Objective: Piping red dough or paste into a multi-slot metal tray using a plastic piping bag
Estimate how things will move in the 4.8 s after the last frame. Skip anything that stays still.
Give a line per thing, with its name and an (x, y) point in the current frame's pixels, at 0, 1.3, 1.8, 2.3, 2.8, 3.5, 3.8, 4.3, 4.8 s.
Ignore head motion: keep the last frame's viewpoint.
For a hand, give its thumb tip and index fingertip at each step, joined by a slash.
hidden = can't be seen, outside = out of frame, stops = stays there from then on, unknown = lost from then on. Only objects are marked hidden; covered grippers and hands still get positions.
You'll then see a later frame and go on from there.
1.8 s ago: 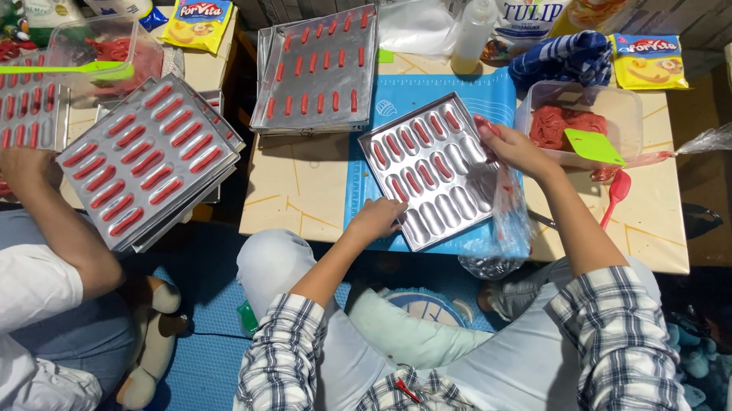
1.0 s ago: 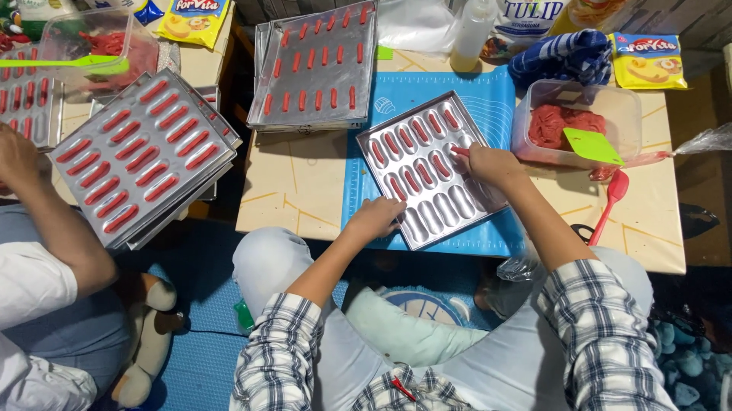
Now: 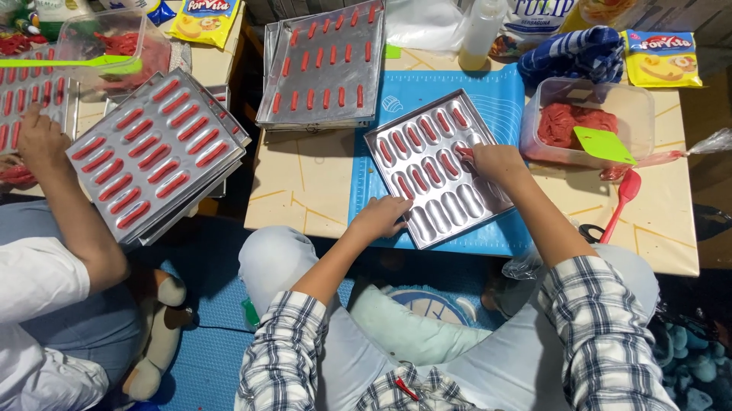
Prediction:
plastic piping bag with red dough: (468, 154) (474, 163) (475, 168) (475, 169) (477, 176) (486, 151) (482, 148) (475, 148) (473, 148)
left hand: (404, 223)/(406, 215) (404, 224)/(407, 212) (404, 224)/(407, 211) (404, 224)/(406, 216) (404, 224)/(403, 216) (388, 220)/(387, 213) stops
right hand: (469, 155)/(482, 159) (479, 167)/(485, 172) (479, 172)/(488, 179) (479, 174)/(488, 181) (475, 174)/(488, 185) (481, 150)/(500, 156) (476, 150)/(496, 153) (473, 147)/(487, 150) (481, 148)/(485, 149)

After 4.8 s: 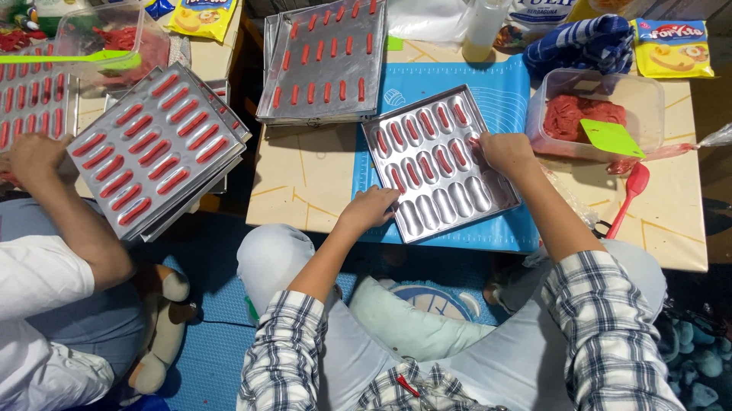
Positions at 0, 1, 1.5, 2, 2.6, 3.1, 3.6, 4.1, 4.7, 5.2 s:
plastic piping bag with red dough: (477, 143) (480, 147) (481, 154) (482, 153) (478, 148) (478, 150) (482, 154) (483, 156) (484, 158) (494, 156)
right hand: (485, 143)/(490, 143) (484, 151)/(489, 153) (490, 160)/(491, 159) (487, 158)/(495, 151) (485, 152)/(482, 150) (491, 156)/(484, 155) (496, 159)/(486, 151) (486, 158)/(488, 151) (488, 163)/(490, 154) (494, 151)/(501, 149)

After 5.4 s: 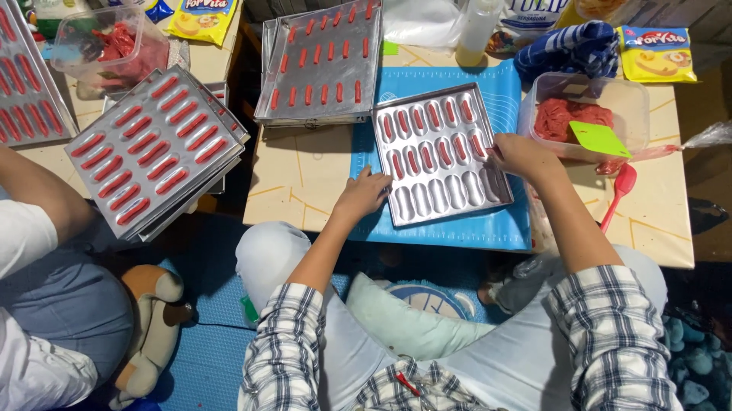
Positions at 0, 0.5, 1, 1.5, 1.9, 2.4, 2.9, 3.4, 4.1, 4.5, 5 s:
metal tray with oval slots: (441, 155) (444, 153) (444, 154) (444, 148) (440, 139) (431, 132) stops
plastic piping bag with red dough: (494, 154) (538, 201) (465, 218) (402, 195) (408, 196) (410, 207) (424, 223) (414, 222) (424, 220) (423, 223) (422, 233)
green plastic dough scraper: (598, 139) (598, 139) (598, 139) (598, 139) (598, 139) (598, 139) (586, 136) (603, 137) (562, 159) (477, 196) (444, 200)
left hand: (386, 194)/(389, 186) (388, 190)/(394, 174) (450, 230)/(451, 195) (403, 176)/(403, 167) (409, 190)/(410, 163) (419, 198)/(431, 186) (438, 213)/(439, 219) (426, 208)/(428, 212) (431, 211)/(434, 201) (427, 209)/(426, 203) (425, 220)/(425, 214)
right hand: (492, 150)/(499, 150) (516, 164)/(517, 163) (478, 172)/(475, 170) (459, 220)/(460, 210) (455, 200)/(441, 195) (506, 160)/(496, 143) (592, 140)/(611, 130) (611, 145)/(634, 127) (572, 175)/(576, 158) (487, 208)/(487, 186) (464, 217)/(456, 201)

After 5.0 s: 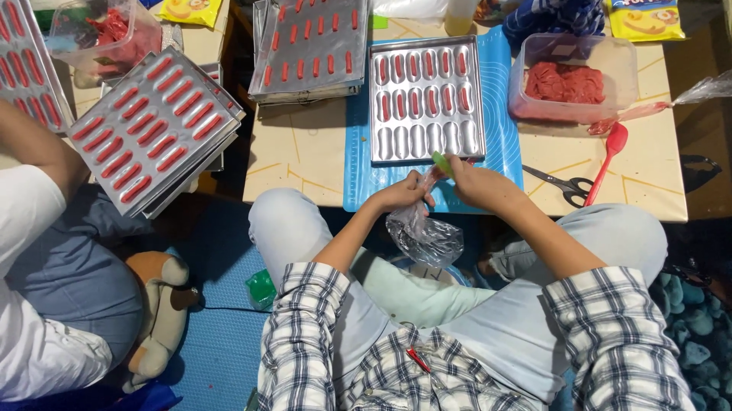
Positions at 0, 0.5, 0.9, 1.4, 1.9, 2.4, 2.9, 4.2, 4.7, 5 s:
plastic piping bag with red dough: (421, 200) (432, 189) (436, 181) (436, 182) (432, 206) (431, 215) (428, 201) (462, 154) (504, 94) (516, 108)
green plastic dough scraper: (441, 163) (423, 184) (422, 187) (421, 189) (419, 192) (415, 190) (434, 165) (573, 96) stops
left hand: (423, 187)/(423, 181) (430, 207)/(429, 218) (431, 213)/(435, 218) (432, 220)/(428, 232) (434, 228)/(429, 234) (435, 238)/(429, 242) (423, 224)/(431, 228) (467, 194)/(466, 182) (397, 150)/(394, 138) (382, 171)/(375, 157)
right hand: (462, 179)/(452, 164) (444, 198)/(433, 182) (436, 201)/(426, 186) (436, 198)/(424, 187) (432, 197)/(420, 188) (432, 194)/(415, 185) (459, 178)/(442, 161) (463, 105)/(444, 121) (507, 95)/(516, 75) (531, 69)/(518, 75)

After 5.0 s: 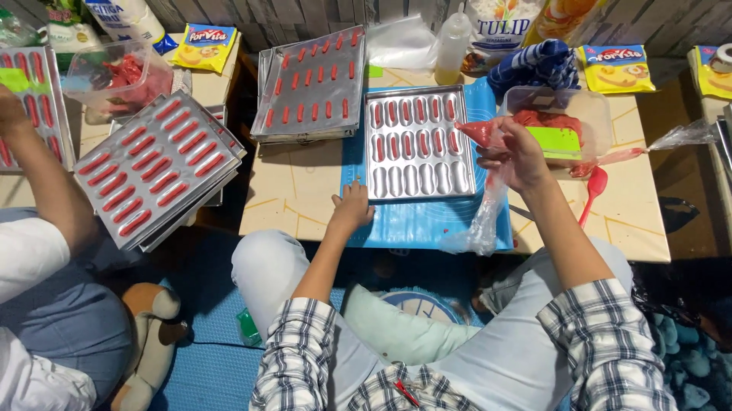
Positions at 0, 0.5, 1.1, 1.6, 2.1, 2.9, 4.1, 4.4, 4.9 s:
metal tray with oval slots: (419, 143) (421, 145) (423, 145) (423, 145) (423, 145) (426, 146) (413, 177) (399, 171) (399, 163)
plastic piping bag with red dough: (493, 154) (484, 161) (413, 200) (414, 202) (413, 209) (451, 197) (464, 193) (457, 193) (512, 152)
left hand: (372, 207)/(365, 194) (388, 214)/(384, 208) (411, 200)/(404, 197) (412, 202)/(400, 205) (413, 208)/(398, 214) (390, 215)/(388, 211) (437, 281)/(447, 243) (427, 263)/(440, 232) (418, 241)/(429, 218)
right hand: (505, 120)/(494, 124) (484, 128)/(486, 139) (416, 212)/(423, 194) (423, 210)/(427, 206) (416, 216)/(415, 208) (436, 198)/(451, 200) (448, 191)/(466, 195) (446, 187)/(460, 192) (509, 150)/(500, 135)

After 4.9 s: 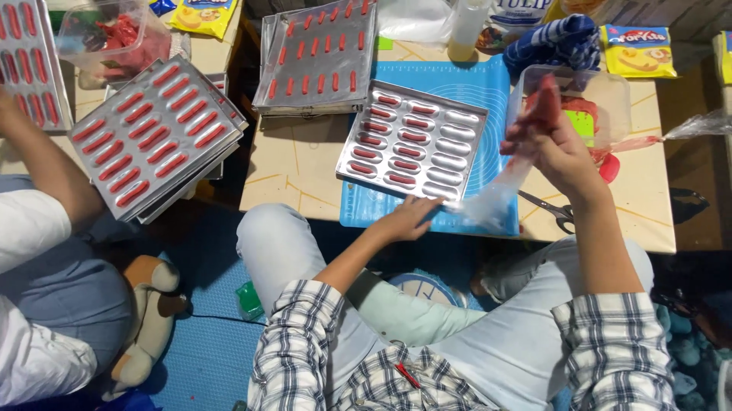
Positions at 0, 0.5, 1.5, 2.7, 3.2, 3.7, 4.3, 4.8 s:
plastic piping bag with red dough: (535, 131) (526, 156) (446, 187) (447, 191) (450, 191) (454, 192) (458, 193) (461, 194)
left hand: (429, 222)/(441, 199) (408, 200)/(414, 191) (407, 194)/(409, 190) (410, 193)/(412, 188) stops
right hand: (533, 130)/(524, 113) (541, 102)/(508, 122) (443, 189)/(459, 182) (446, 191)/(462, 189) (449, 192)/(465, 190) (460, 193)/(467, 193) stops

